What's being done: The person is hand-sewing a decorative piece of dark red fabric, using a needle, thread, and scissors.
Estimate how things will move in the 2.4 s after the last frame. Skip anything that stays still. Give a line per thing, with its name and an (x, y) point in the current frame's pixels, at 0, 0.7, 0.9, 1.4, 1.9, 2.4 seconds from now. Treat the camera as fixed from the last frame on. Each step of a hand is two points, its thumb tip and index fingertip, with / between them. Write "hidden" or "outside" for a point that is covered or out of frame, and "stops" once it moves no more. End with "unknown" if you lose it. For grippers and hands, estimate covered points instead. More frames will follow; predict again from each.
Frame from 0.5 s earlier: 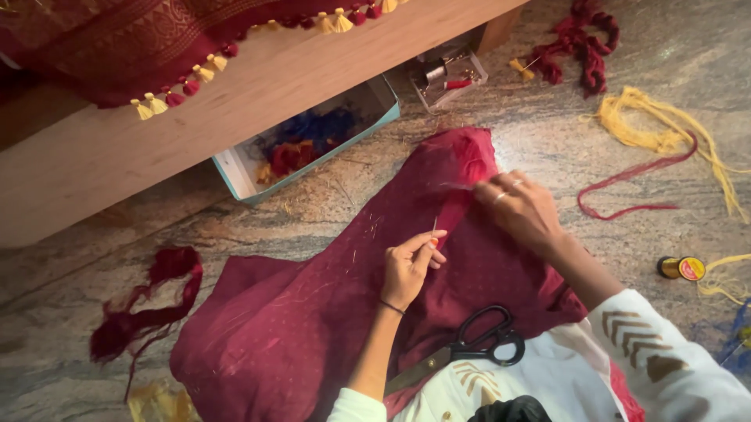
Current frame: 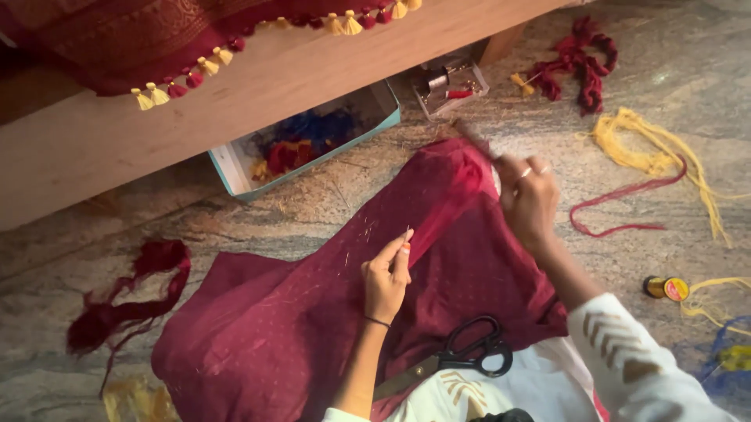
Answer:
small dark comb: (478, 142) (449, 202) (477, 173) (496, 159) (429, 228) (495, 165)
left hand: (408, 247)/(412, 231) (401, 246)/(400, 234) (402, 251)/(402, 240) (397, 254)/(397, 245) (395, 252)/(395, 243) (391, 252)/(391, 243)
right hand: (504, 169)/(503, 158) (481, 202)/(464, 192) (501, 171)/(491, 163) (505, 169)/(501, 164) (473, 228)/(451, 217) (498, 188)/(485, 176)

